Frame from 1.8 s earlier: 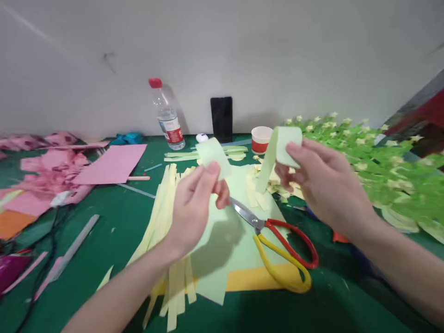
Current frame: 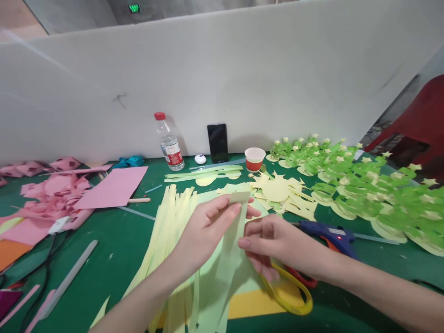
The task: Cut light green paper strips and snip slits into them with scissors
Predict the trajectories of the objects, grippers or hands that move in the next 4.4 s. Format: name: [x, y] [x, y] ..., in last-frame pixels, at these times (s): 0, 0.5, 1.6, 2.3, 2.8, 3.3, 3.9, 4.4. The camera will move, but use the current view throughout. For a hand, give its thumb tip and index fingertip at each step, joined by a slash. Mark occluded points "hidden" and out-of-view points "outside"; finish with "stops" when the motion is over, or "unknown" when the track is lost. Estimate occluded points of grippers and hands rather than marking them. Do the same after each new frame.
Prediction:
long light green paper strip: [229, 254] [236, 261] [234, 272] [237, 269] [234, 268] [236, 266] [224, 266] [229, 264]
left hand: [243, 203]/[257, 212] [253, 207]/[283, 225] [262, 233]/[273, 234] [256, 235]/[260, 236] [261, 228]/[261, 232] [266, 230]/[267, 246] [269, 236]/[269, 252] [271, 233]/[271, 260]
right hand: [231, 245]/[256, 263] [255, 214]/[259, 222] [264, 225]/[273, 239] [259, 230]/[265, 242] [260, 225]/[268, 228] [253, 224]/[260, 234] [258, 210]/[278, 223] [262, 211]/[286, 230]

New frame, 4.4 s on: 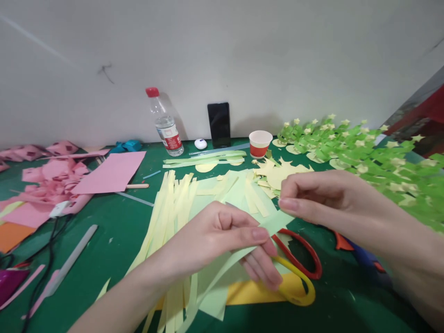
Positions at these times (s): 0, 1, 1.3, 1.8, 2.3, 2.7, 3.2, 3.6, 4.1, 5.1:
long light green paper strip: [225, 265] [239, 272] [241, 270] [258, 248] [251, 251] [258, 239] [255, 227] [252, 231] [228, 263] [247, 230]
left hand: [278, 230]/[277, 263] [290, 256]/[272, 296] [288, 259]/[267, 292] [271, 260]/[253, 292] [266, 252]/[252, 289] [259, 249]/[248, 282] [262, 228]/[269, 260] [276, 237]/[276, 259] [276, 241]/[272, 286] [284, 234]/[287, 249]
right hand: [268, 204]/[297, 226] [264, 238]/[273, 267] [272, 247]/[286, 269] [281, 214]/[282, 225] [264, 246]/[259, 253] [290, 233]/[295, 236] [264, 228]/[286, 242] [261, 228]/[274, 246] [302, 211]/[338, 224] [255, 213]/[274, 218]

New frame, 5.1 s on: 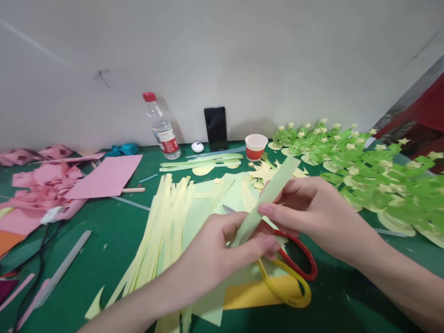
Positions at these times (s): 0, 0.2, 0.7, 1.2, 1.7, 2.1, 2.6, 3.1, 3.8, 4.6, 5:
long light green paper strip: [243, 233] [250, 226] [257, 228] [259, 220] [277, 183] [278, 182] [271, 191] [277, 183] [293, 173] [310, 165] [302, 169]
left hand: [278, 236]/[282, 251] [275, 229]/[284, 268] [275, 237]/[282, 272] [272, 233]/[298, 297] [265, 230]/[261, 252] [262, 225]/[259, 261] [279, 234]/[276, 256] [262, 224]/[264, 264] [271, 227]/[277, 260] [268, 232]/[273, 270] [273, 232]/[275, 273]
right hand: [249, 217]/[268, 221] [256, 207]/[272, 219] [274, 174]/[298, 188] [267, 197]/[266, 200] [255, 215]/[262, 215] [256, 203]/[264, 206] [252, 216]/[264, 215] [248, 222]/[257, 218] [269, 193]/[280, 200] [262, 241]/[264, 229] [257, 234]/[266, 231]

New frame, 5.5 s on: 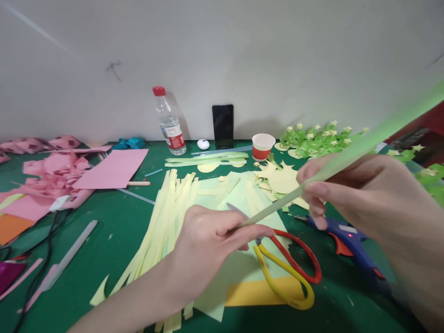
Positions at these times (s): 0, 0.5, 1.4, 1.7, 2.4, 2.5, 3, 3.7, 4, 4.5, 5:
long light green paper strip: [336, 164] [380, 136] [238, 229] [257, 215] [273, 197] [274, 198] [278, 216] [275, 214] [272, 214] [280, 214] [277, 212]
left hand: [272, 236]/[250, 260] [239, 198]/[242, 210] [262, 206]/[258, 239] [271, 222]/[262, 250] [255, 215]/[261, 240] [257, 211]/[260, 245] [264, 228]/[252, 270] [254, 227]/[262, 261] [252, 226]/[258, 261] [259, 224]/[252, 270] [259, 221]/[260, 264]
right hand: [291, 191]/[304, 198] [397, 136]/[396, 136] [250, 217]/[264, 220] [271, 209]/[280, 213] [313, 167]/[311, 191] [279, 211]/[278, 211] [263, 236]/[268, 239] [313, 189]/[322, 196] [338, 156]/[351, 172] [261, 233]/[259, 230] [296, 205]/[300, 204]

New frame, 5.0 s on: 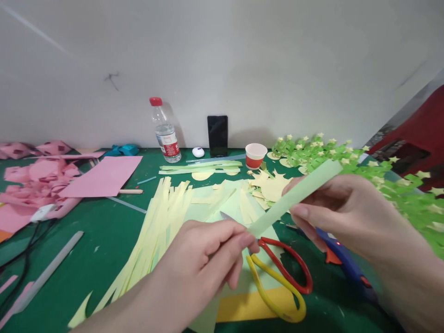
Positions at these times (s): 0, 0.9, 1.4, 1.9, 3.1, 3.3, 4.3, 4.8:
long light green paper strip: [265, 222] [257, 205] [260, 212] [257, 234] [245, 228] [244, 228] [214, 210] [238, 230]
left hand: [248, 231]/[250, 275] [243, 218]/[258, 249] [266, 230]/[282, 253] [246, 216]/[242, 252] [214, 190]/[213, 223] [210, 186]/[207, 218] [175, 164]/[172, 186] [222, 189]/[226, 239]
right hand: [282, 215]/[286, 215] [352, 143]/[349, 146] [258, 225]/[265, 228] [250, 231]/[253, 236] [246, 228]/[253, 235] [249, 230]/[251, 235] [240, 243]/[251, 252] [250, 245]/[251, 248]

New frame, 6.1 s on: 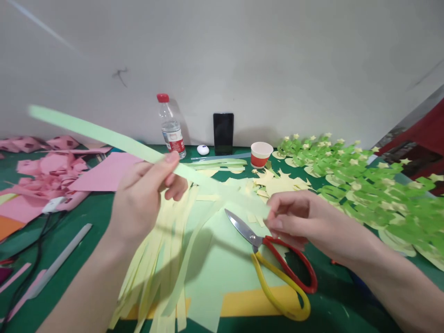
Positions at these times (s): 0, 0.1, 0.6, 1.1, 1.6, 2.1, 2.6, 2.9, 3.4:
long light green paper strip: [156, 157] [140, 153] [151, 237] [146, 179] [148, 240] [241, 274] [157, 229] [148, 197] [167, 196]
left hand: [178, 155]/[163, 192] [182, 155]/[172, 195] [249, 217]/[240, 246] [197, 171]/[190, 214] [247, 213]/[239, 241] [251, 220]/[244, 243] [215, 189]/[217, 220] [204, 176]/[208, 210] [254, 201]/[261, 259]
right hand: [267, 228]/[276, 233] [273, 211]/[278, 218] [258, 217]/[258, 228] [272, 209]/[273, 216] [263, 212]/[254, 224] [259, 217]/[257, 227] [272, 200]/[271, 209] [286, 174]/[283, 180] [265, 210]/[261, 227]

